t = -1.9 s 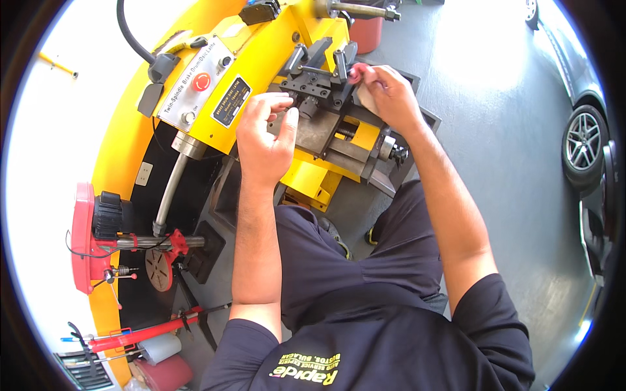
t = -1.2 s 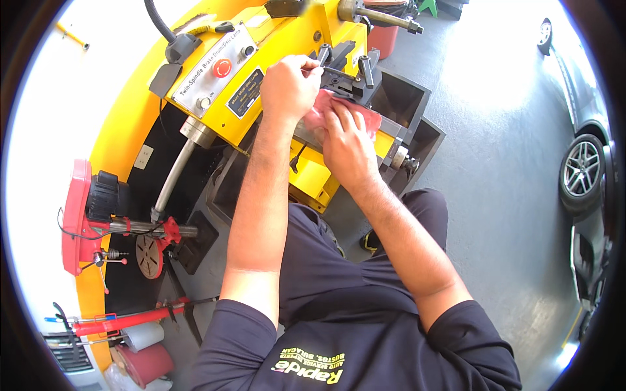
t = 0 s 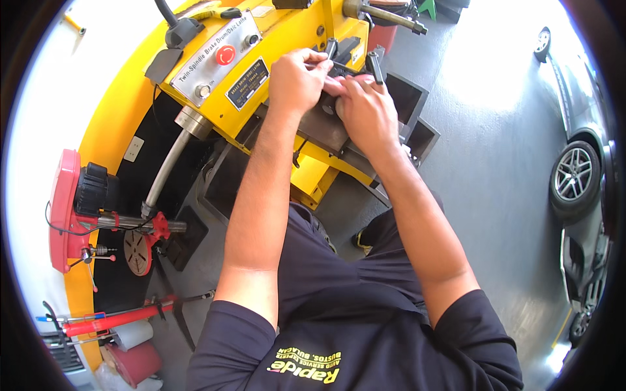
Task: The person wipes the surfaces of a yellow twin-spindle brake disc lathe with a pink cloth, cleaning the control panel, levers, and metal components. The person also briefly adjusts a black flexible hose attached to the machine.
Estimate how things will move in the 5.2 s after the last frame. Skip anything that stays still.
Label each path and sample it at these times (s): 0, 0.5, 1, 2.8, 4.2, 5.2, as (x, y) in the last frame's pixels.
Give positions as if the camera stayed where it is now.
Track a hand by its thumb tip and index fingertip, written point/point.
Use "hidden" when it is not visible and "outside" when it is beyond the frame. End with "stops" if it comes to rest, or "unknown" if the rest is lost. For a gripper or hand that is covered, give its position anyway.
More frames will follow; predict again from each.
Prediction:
pink cloth: (344, 85) (394, 90) (355, 111) (382, 76) (389, 81) (371, 79)
black locking lever: (376, 68) (376, 68) (376, 68) (382, 75) (365, 50) (398, 50)
left hand: (328, 63)/(321, 58) (329, 64)/(324, 59) (324, 63)/(319, 59) (375, 91)/(377, 65) (364, 38)/(345, 45) (389, 50)/(379, 46)
right hand: (344, 99)/(341, 88) (396, 87)/(393, 80) (359, 128)/(354, 118) (378, 89)/(373, 84) (393, 70)/(389, 76) (362, 92)/(365, 79)

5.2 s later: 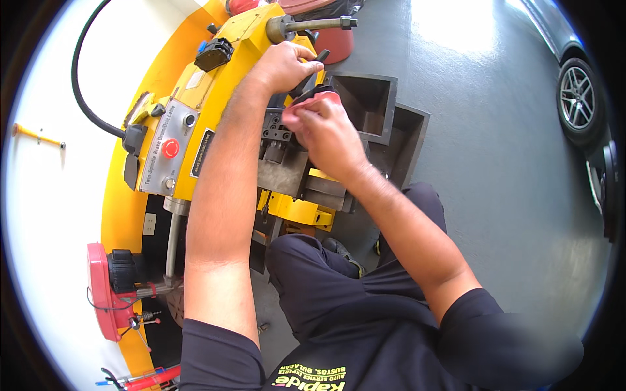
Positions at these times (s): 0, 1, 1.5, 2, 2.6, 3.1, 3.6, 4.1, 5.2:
pink cloth: (308, 108) (333, 72) (366, 34) (309, 78) (244, 117) (258, 117) (283, 148) (291, 163) (265, 161)
left hand: (320, 66)/(312, 64) (259, 105)/(255, 101) (266, 103)/(259, 98) (267, 114)/(261, 103) (216, 159)/(223, 129) (166, 157)/(217, 130) (252, 230)/(204, 150) (304, 234)/(205, 156) (313, 288)/(288, 179)
right hand: (304, 125)/(303, 110) (324, 75)/(318, 67) (352, 32)/(349, 25) (306, 70)/(310, 58) (246, 117)/(248, 104) (244, 128)/(248, 116) (276, 110)/(260, 94) (318, 105)/(278, 106) (249, 151)/(261, 147)

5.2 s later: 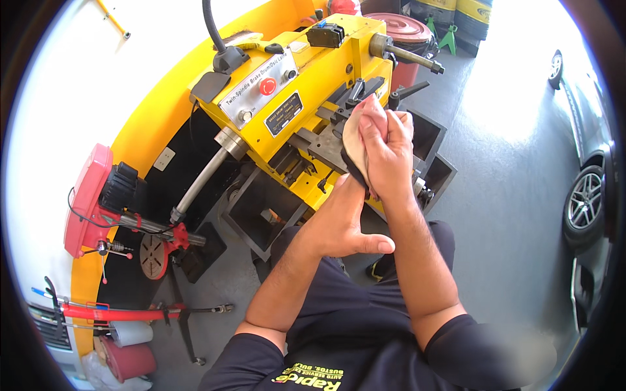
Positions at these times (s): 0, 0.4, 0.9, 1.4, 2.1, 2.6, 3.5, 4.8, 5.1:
pink cloth: (364, 137) (398, 158) (359, 148) (345, 190) (381, 175) (392, 186) (402, 178) (361, 228) (363, 217)
left hand: (388, 248)/(377, 159) (256, 174)/(354, 138) (298, 183)/(368, 147) (254, 184)/(348, 140) (246, 175)/(352, 137) (384, 253)/(353, 139) (249, 207)/(364, 149) (246, 201)/(360, 153) (278, 246)/(360, 158)
right hand: (358, 122)/(363, 125) (410, 124)/(402, 125) (365, 132)/(377, 138) (336, 169)/(355, 167) (379, 142)/(385, 149) (400, 134)/(393, 134) (406, 148)/(411, 141) (351, 192)/(350, 181) (358, 172)/(361, 169)

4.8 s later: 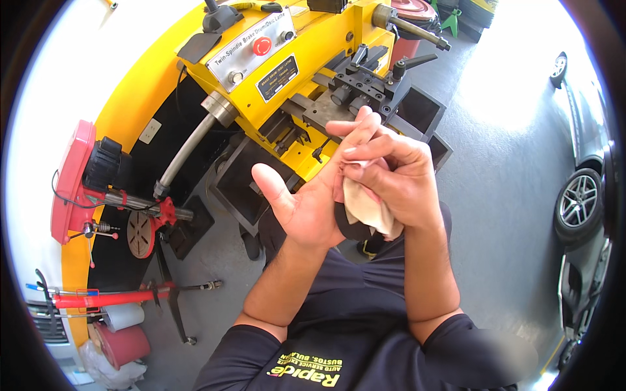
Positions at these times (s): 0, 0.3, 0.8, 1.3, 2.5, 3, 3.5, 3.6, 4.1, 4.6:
pink cloth: (364, 203) (365, 191) (404, 177) (366, 187) (349, 170) (334, 199) (283, 111) (306, 85) (326, 78) (354, 54)
left hand: (231, 171)/(362, 120) (269, 225)/(361, 125) (230, 176)/(366, 116) (374, 275)/(366, 123) (345, 180)/(333, 157) (348, 178)/(338, 178) (285, 99)/(278, 100) (305, 73)/(297, 74) (343, 60)/(335, 70) (353, 47)/(351, 55)
right hand: (353, 160)/(352, 148) (362, 138)/(364, 136) (412, 107)/(411, 116) (365, 132)/(372, 134) (463, 133)/(353, 100) (347, 176)/(358, 166) (386, 200)/(397, 192) (388, 206)/(396, 192) (402, 202)/(405, 189) (421, 205)/(424, 195)

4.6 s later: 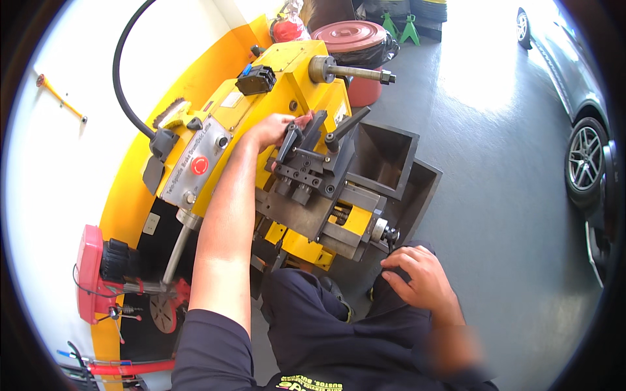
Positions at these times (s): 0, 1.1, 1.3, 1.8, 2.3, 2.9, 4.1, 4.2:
pink cloth: (298, 124) (307, 120) (312, 113) (312, 112) (330, 124) (310, 95) (441, 236) (437, 231)
left hand: (294, 119)/(296, 126) (314, 115)/(315, 117) (319, 111)/(315, 110) (314, 114)/(311, 118) (342, 116)/(339, 114) (312, 81)/(312, 79) (241, 342)/(150, 78) (225, 363)/(114, 98)
right hand: (384, 276)/(386, 266) (392, 163)/(391, 158) (410, 165)/(408, 164) (400, 160)/(398, 162) (395, 162)/(393, 163) (404, 193)/(404, 192) (469, 230)/(445, 203) (470, 226)/(446, 199)

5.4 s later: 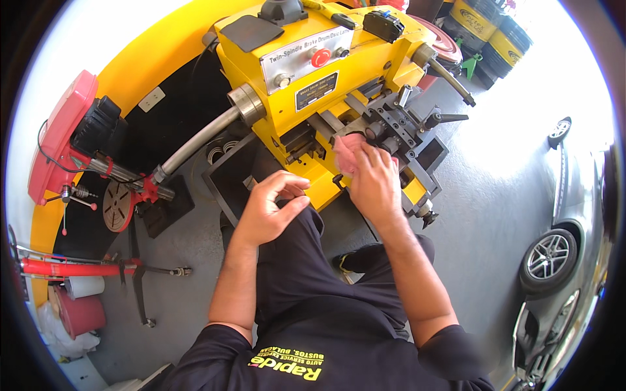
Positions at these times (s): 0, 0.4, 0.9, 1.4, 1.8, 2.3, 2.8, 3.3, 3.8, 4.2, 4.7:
pink cloth: (349, 152) (344, 134) (357, 146) (352, 134) (340, 137) (333, 146) (346, 121) (319, 93) (327, 102) (350, 87) (366, 102)
left hand: (304, 198)/(306, 184) (354, 145)/(355, 142) (359, 142)/(362, 128) (354, 132)/(352, 114) (336, 144)/(334, 128) (332, 152)/(323, 147) (348, 123)/(344, 113) (322, 116)/(322, 100) (333, 112)/(336, 106) (353, 94)/(351, 94) (364, 99)/(365, 102)
right hand: (363, 171)/(359, 149) (359, 155)/(353, 145) (422, 246)/(420, 239) (383, 261)/(381, 252) (371, 271)/(367, 261) (356, 278)/(351, 267) (348, 268)/(343, 251) (389, 269)/(386, 255) (375, 256)/(371, 242) (420, 209)/(415, 191) (488, 148)/(480, 142)

